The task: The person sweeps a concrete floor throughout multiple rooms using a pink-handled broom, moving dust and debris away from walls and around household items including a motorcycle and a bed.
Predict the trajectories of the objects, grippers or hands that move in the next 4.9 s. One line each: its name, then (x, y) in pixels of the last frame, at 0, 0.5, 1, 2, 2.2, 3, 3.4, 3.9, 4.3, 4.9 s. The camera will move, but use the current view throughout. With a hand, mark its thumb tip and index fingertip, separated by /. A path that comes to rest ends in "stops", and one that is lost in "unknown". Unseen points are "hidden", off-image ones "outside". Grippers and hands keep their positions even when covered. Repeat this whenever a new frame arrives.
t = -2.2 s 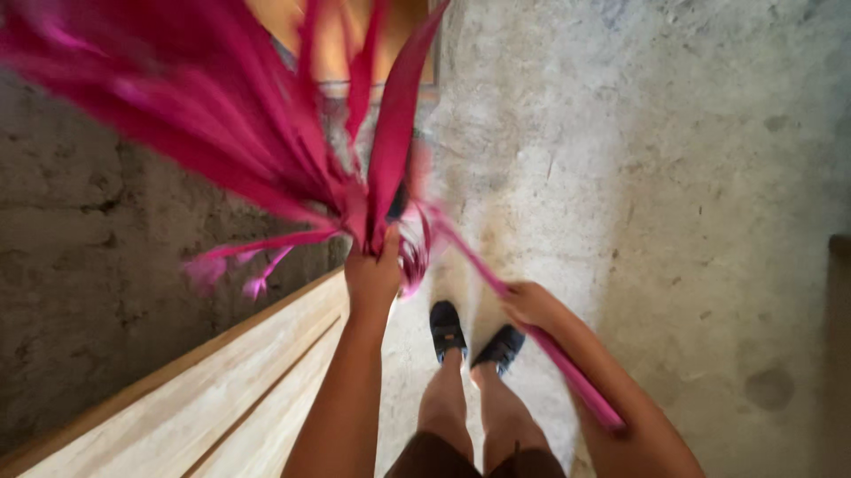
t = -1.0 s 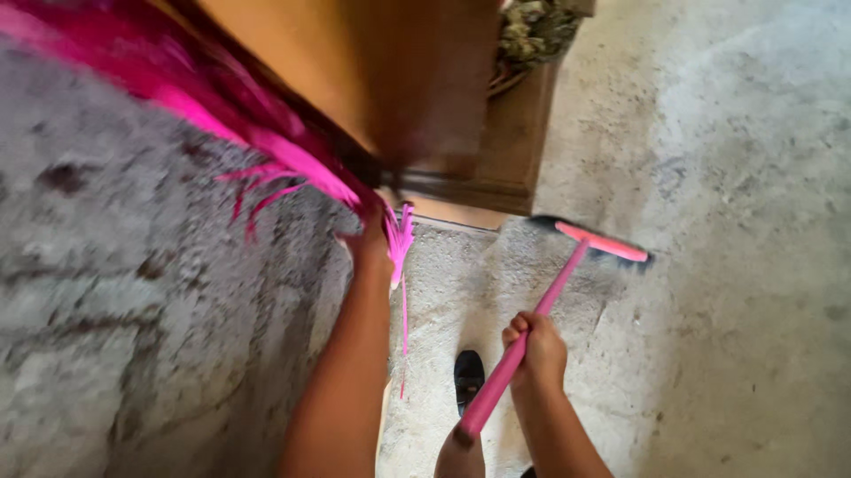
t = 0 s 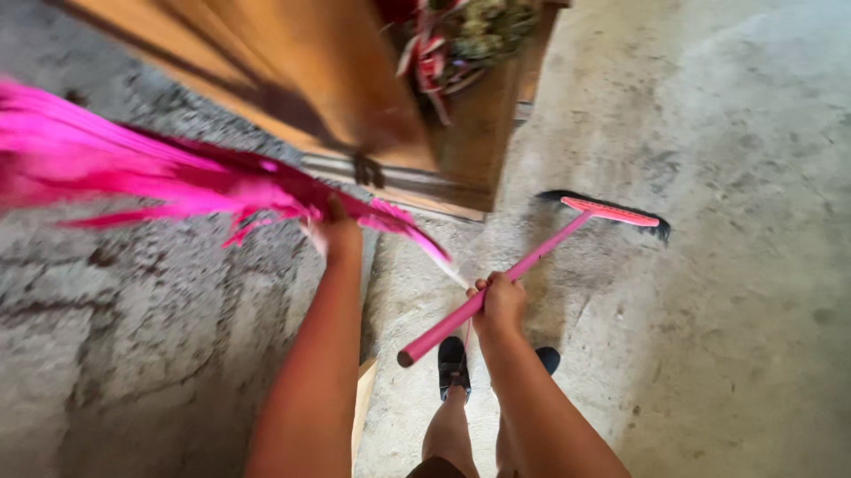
pink-handled broom with black bristles: (524, 264) (478, 264) (519, 252) (623, 271) (691, 262) outside outside outside outside (786, 130)
magenta raffia duster: (226, 183) (318, 146) (284, 178) (284, 178) (284, 178) hidden hidden hidden hidden hidden
left hand: (335, 195)/(306, 209) (348, 180)/(300, 189) (445, 307)/(446, 292) (602, 356)/(598, 380) (616, 359)/(621, 381) (711, 51)/(724, 69) (744, 78)/(732, 93) (846, 14)/(839, 30) (754, 197)/(739, 207) (703, 206)/(682, 211)
right hand: (494, 274)/(497, 273) (451, 274)/(451, 276) (516, 280)/(508, 284) (672, 335)/(659, 331) (699, 299)/(679, 298) (757, 88)/(738, 95) (760, 109)/(743, 116) (799, 143)/(781, 147) (750, 216)/(736, 216) (749, 271)/(736, 269)

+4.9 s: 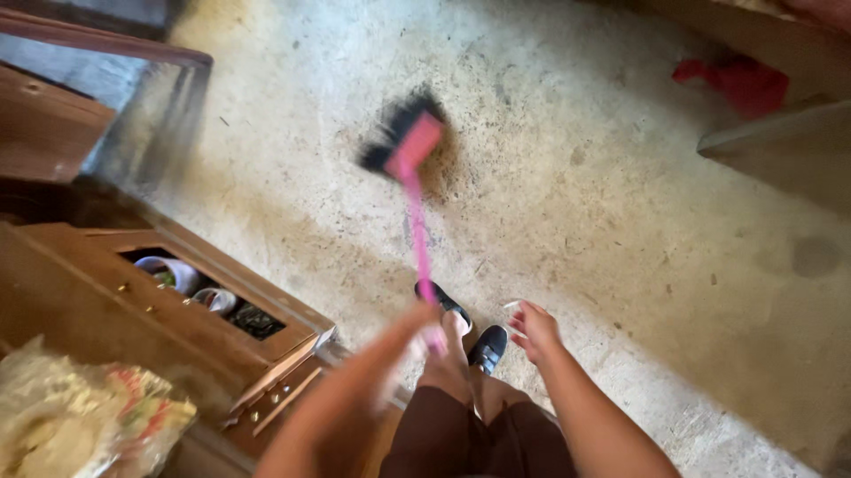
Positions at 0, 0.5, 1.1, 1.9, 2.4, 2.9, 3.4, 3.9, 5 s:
pink-handled broom with black bristles: (418, 228) (419, 270) (561, 327) (272, 32) (600, 109) (588, 79) (796, 298) outside outside
left hand: (457, 313)/(455, 331) (425, 369)/(427, 383) (539, 381)/(534, 392) (310, 121)/(312, 125) (435, 78)/(433, 84) (610, 141)/(604, 148) (754, 170)/(741, 178) outside outside
right hand: (520, 302)/(517, 300) (537, 320)/(531, 320) (555, 322)/(549, 328) (311, 65)/(312, 67) (584, 145)/(581, 149) (588, 170)/(581, 173) (739, 310)/(730, 312) outside outside

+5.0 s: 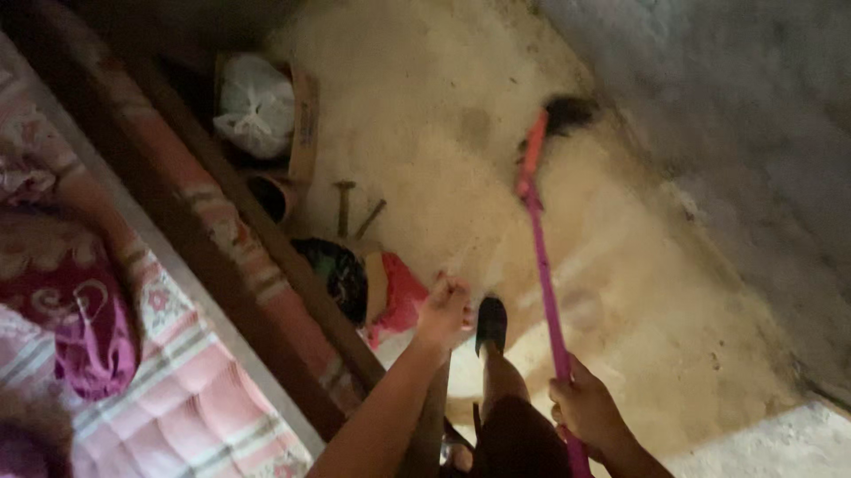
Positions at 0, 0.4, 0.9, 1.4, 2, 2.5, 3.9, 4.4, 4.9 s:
pink-handled broom with black bristles: (547, 285) (411, 93) (646, 313) (603, 463) outside outside outside outside outside
left hand: (465, 291)/(465, 290) (424, 223)/(427, 221) (531, 333)/(530, 335) (550, 466)/(549, 466) outside outside outside outside outside
right hand: (544, 367)/(541, 349) (430, 142)/(436, 146) (675, 401)/(673, 411) outside outside outside outside outside outside

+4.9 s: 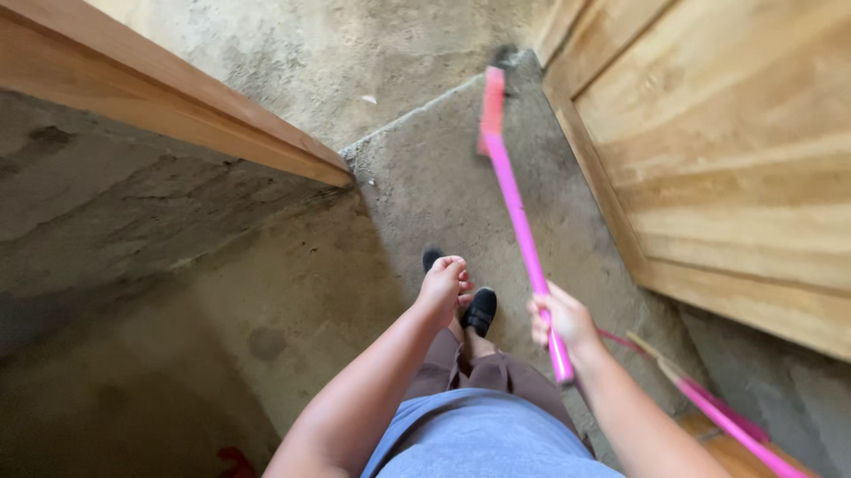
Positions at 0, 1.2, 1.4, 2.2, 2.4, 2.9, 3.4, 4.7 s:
pink-handled broom with black bristles: (515, 212) (388, 73) (409, 129) (383, 164) (421, 115) outside outside outside
left hand: (462, 263)/(462, 263) (454, 63)/(432, 89) (469, 113)/(438, 140) (448, 214)/(445, 214) (450, 140)/(450, 141) (423, 44)/(426, 49) outside (304, 9)/(312, 14)
right hand: (537, 293)/(532, 283) (467, 75)/(471, 84) (475, 117)/(483, 119) (423, 127)/(426, 130) (489, 69)/(495, 73) outside outside outside

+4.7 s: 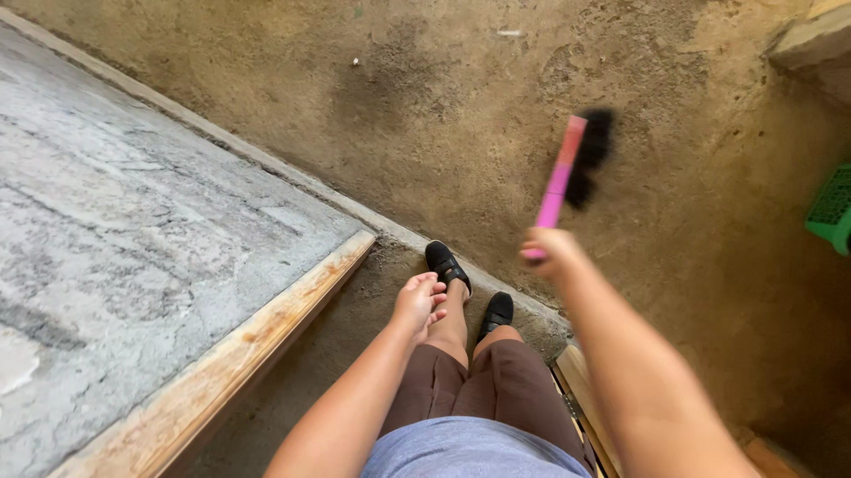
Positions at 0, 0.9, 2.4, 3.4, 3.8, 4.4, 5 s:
pink-handled broom with black bristles: (553, 202) (715, 70) outside outside outside outside outside
left hand: (433, 277)/(438, 275) (546, 93)/(546, 96) outside outside outside outside outside
right hand: (535, 236)/(537, 238) (686, 110)/(688, 115) outside outside outside outside outside

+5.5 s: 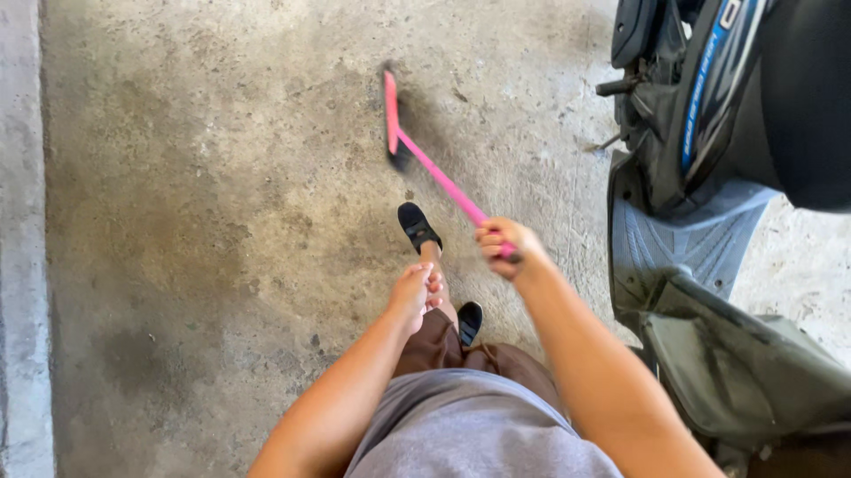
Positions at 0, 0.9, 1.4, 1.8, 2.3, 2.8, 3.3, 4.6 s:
pink-handled broom with black bristles: (441, 179) outside outside outside outside outside (287, 175) (270, 253)
left hand: (427, 266)/(430, 267) (361, 90)/(369, 92) outside outside outside outside (362, 117)/(365, 123) (314, 177)/(318, 169)
right hand: (483, 225)/(485, 228) (410, 29)/(400, 34) outside outside outside outside (361, 17)/(369, 21) (340, 69)/(348, 72)

